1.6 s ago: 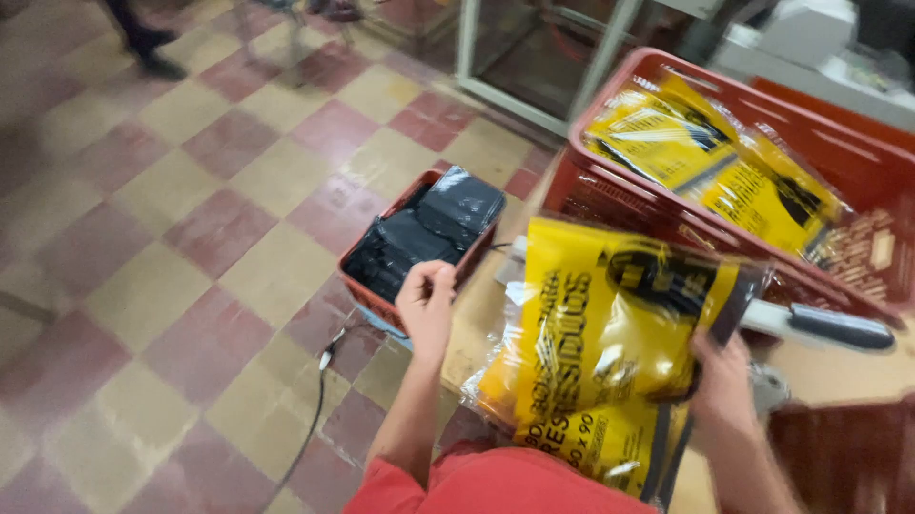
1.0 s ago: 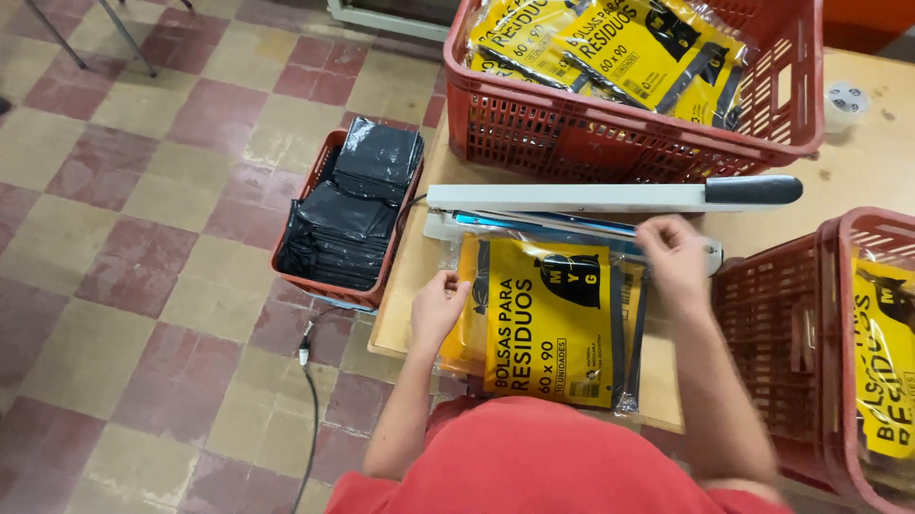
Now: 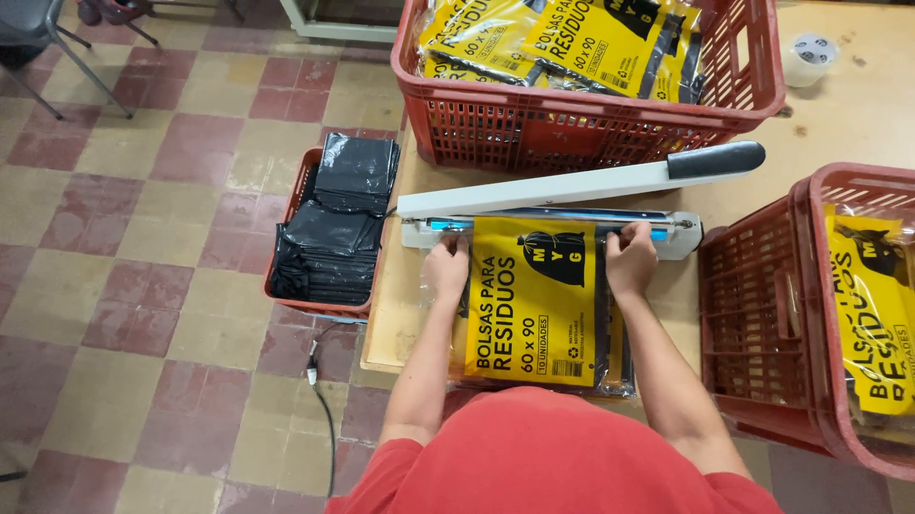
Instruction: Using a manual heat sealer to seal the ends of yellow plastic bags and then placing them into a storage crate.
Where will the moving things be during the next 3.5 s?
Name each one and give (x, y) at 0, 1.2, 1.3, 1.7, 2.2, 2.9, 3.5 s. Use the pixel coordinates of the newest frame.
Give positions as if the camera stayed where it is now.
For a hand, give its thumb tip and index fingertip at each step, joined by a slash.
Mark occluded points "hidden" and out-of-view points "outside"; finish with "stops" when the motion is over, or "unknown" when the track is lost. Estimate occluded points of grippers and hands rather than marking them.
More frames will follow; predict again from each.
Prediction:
yellow 60x90 bag packet: (538, 303) (544, 308) (543, 309) (543, 305) (539, 297) (559, 329) (499, 38)
white heat sealer arm with black grip: (583, 183) (554, 209) (555, 208) (556, 210) (570, 198) (578, 191) (578, 191)
left hand: (465, 237)/(465, 241) (494, 257)/(485, 269) (498, 256)/(485, 269) (500, 257)/(485, 267) (493, 251)/(488, 261) (520, 347)/(516, 318) (449, 25)/(471, 46)
right hand: (612, 235)/(625, 232) (551, 183)/(568, 190) (551, 184)/(568, 190) (554, 184)/(569, 193) (556, 176)/(564, 171) (539, 330)/(578, 313) (798, 453)/(803, 434)

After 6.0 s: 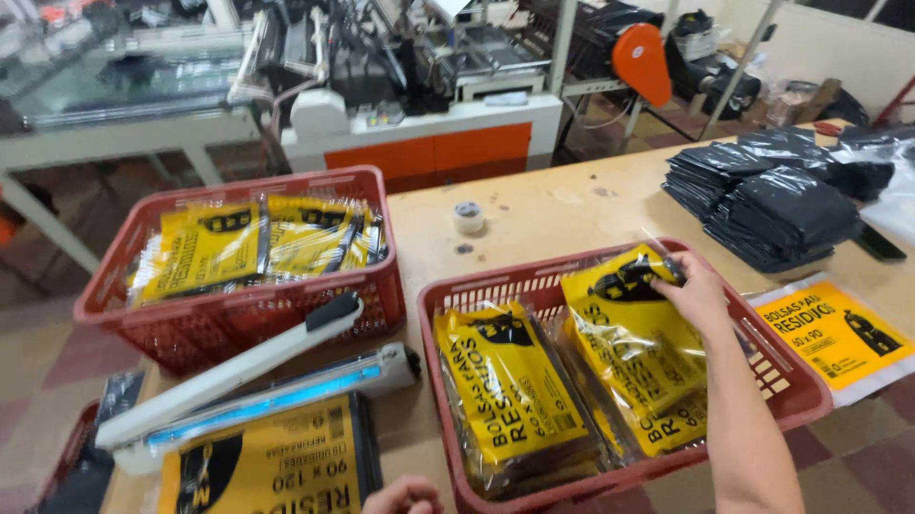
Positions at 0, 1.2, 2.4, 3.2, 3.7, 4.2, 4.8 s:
yellow 60x90 bag packet: (639, 326) outside (237, 509) (246, 489) (250, 494) (258, 499) (238, 486)
left hand: (432, 499)/(438, 496) outside (192, 469)/(200, 480) (198, 469)/(203, 479) (198, 472)/(204, 479) (191, 458)/(201, 468) (171, 443)/(191, 449)
right hand: (652, 285)/(657, 267) (280, 465)/(291, 443) (312, 416)/(317, 427) (315, 412)/(318, 425) (320, 414)/(322, 427) (333, 400)/(336, 401) (240, 369)/(256, 367)

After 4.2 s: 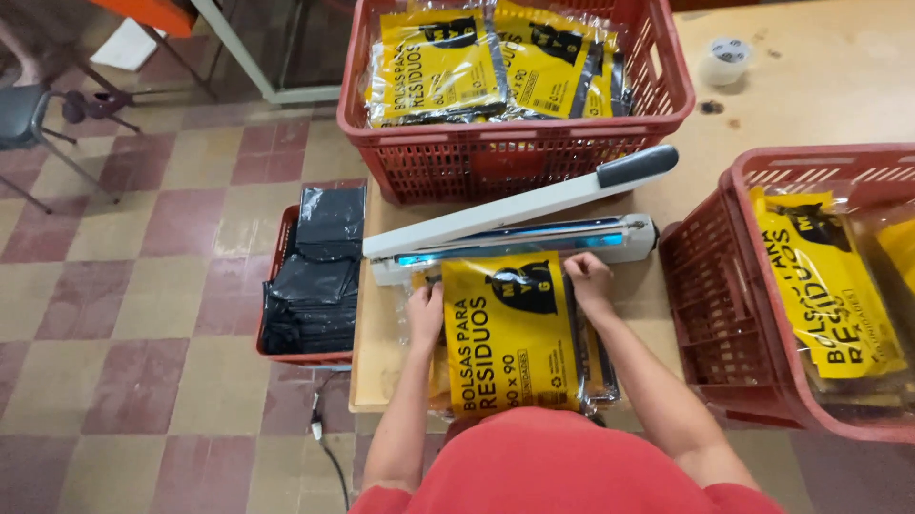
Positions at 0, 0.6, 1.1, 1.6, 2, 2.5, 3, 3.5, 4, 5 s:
yellow 60x90 bag packet: (508, 336) (511, 324) (496, 344) (491, 322) (497, 333) (506, 339) (513, 324) (533, 330) (535, 337) (430, 73)
yellow 60x90 bag packet: (901, 254) (901, 254) (901, 254) (901, 254) (901, 254) (901, 254) hidden hidden hidden outside
white heat sealer arm with black grip: (522, 204) (512, 206) (499, 243) (506, 228) (500, 230) (499, 232) (505, 219) stops
left hand: (441, 285)/(445, 295) (432, 270)/(441, 277) (427, 280)/(435, 292) (470, 287)/(458, 308) (481, 301)/(467, 315) (477, 304)/(461, 322) (470, 300)/(466, 314) (488, 354)/(481, 353) (471, 340)/(471, 353) (637, 366)/(657, 351)
right hand: (566, 261)/(566, 261) (515, 215)/(532, 217) (500, 213)/(526, 219) (511, 200)/(533, 217) (504, 203)/(525, 215) (504, 205)/(523, 221) (498, 201)/(511, 199) (485, 289)/(515, 292) (573, 350)/(601, 331) (889, 327)/outside

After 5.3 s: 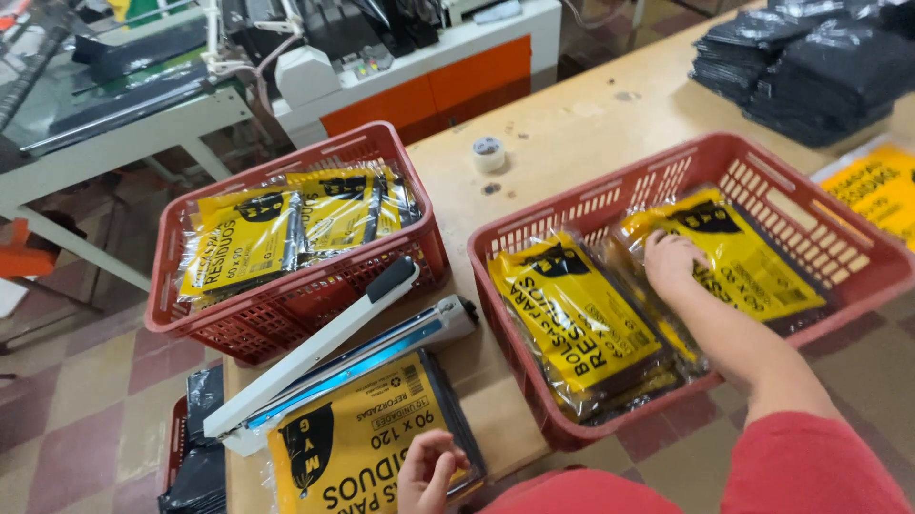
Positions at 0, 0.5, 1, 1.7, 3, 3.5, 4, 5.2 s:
yellow 60x90 bag packet: (729, 260) (727, 221) (603, 282) (394, 384) (400, 432) (397, 433) (393, 448) (397, 432)
left hand: (449, 451)/(452, 438) (473, 435)/(475, 436) (449, 474)/(432, 433) (269, 480)/(277, 467) (271, 425)/(289, 430) (275, 427)/(291, 431) (282, 428)/(296, 444) (315, 444)/(308, 459)
right hand: (661, 260)/(660, 234) (728, 166)/(734, 182) unknown

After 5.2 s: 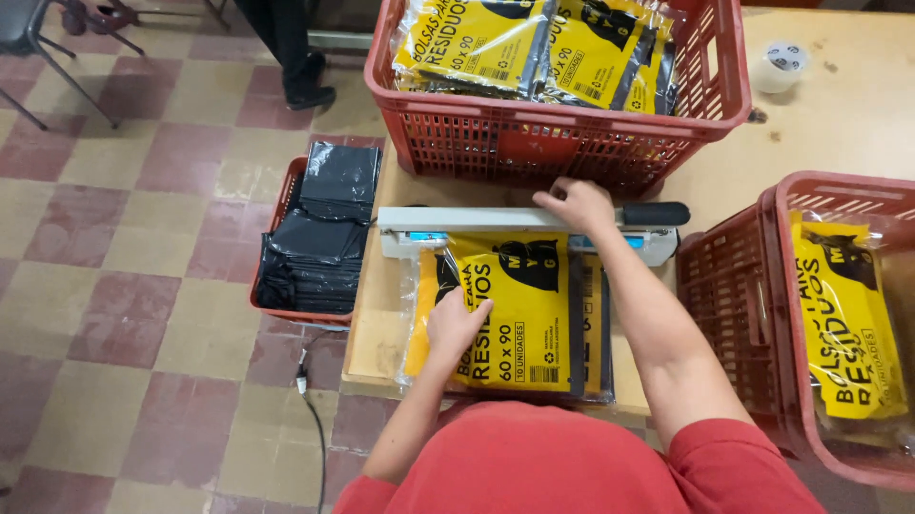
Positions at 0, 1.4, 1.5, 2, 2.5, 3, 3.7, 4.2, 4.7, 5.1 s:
yellow 60x90 bag packet: (515, 311) outside outside (623, 55) stops
yellow 60x90 bag packet: (846, 317) (846, 317) (846, 317) (821, 325) (839, 328) (893, 430) (518, 332) (521, 316) (518, 319) (519, 324)
white heat sealer arm with black grip: (532, 217) (561, 205) (561, 205) (561, 205) (561, 205) (561, 205) (561, 205) (561, 205) (554, 202) (536, 220)
left hand: (494, 299)/(473, 306) outside outside (778, 434)/(775, 395) (708, 416)/(718, 399) (723, 406)/(693, 305) (474, 294)/(469, 294) (450, 255)/(455, 264) (450, 252)/(452, 262) (471, 262)/(463, 284)
right hand: (531, 195)/(552, 197) (825, 414)/(831, 421) (862, 375)/(866, 392) (883, 321)/(913, 312) (902, 299)/(903, 297) outside (578, 290)/(584, 277) (589, 237)/(591, 237) (538, 180)/(560, 181) (529, 203)/(555, 211)

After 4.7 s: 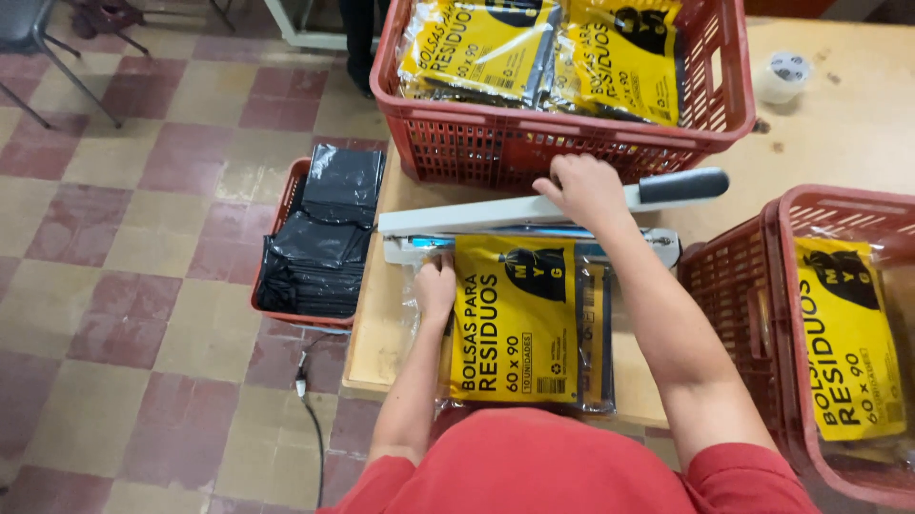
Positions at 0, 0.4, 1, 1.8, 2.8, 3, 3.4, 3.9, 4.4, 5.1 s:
yellow 60x90 bag packet: (515, 321) (517, 327) (518, 322) (522, 316) (514, 340) (541, 308) outside (631, 59) stops
yellow 60x90 bag packet: (849, 340) (849, 340) (849, 340) (849, 340) (849, 340) (849, 340) (849, 340) (835, 356) (847, 347) outside
white heat sealer arm with black grip: (552, 206) (534, 223) (535, 224) (537, 223) (556, 213) stops
left hand: (448, 254)/(451, 264) (469, 264)/(461, 286) (492, 287)/(474, 295) (499, 299)/(472, 296) (479, 354)/(470, 343) (496, 297)/(488, 299) outside (823, 479)/(830, 447) (737, 460)/(751, 456) (695, 411)/(699, 347)
right hand: (536, 184)/(558, 185) (527, 207)/(552, 214) (528, 207)/(552, 208) (529, 205)/(552, 214) (506, 304)/(539, 304) (639, 370)/(664, 331) (816, 417)/(819, 423) (880, 357)/(911, 338) (907, 313)/outside outside

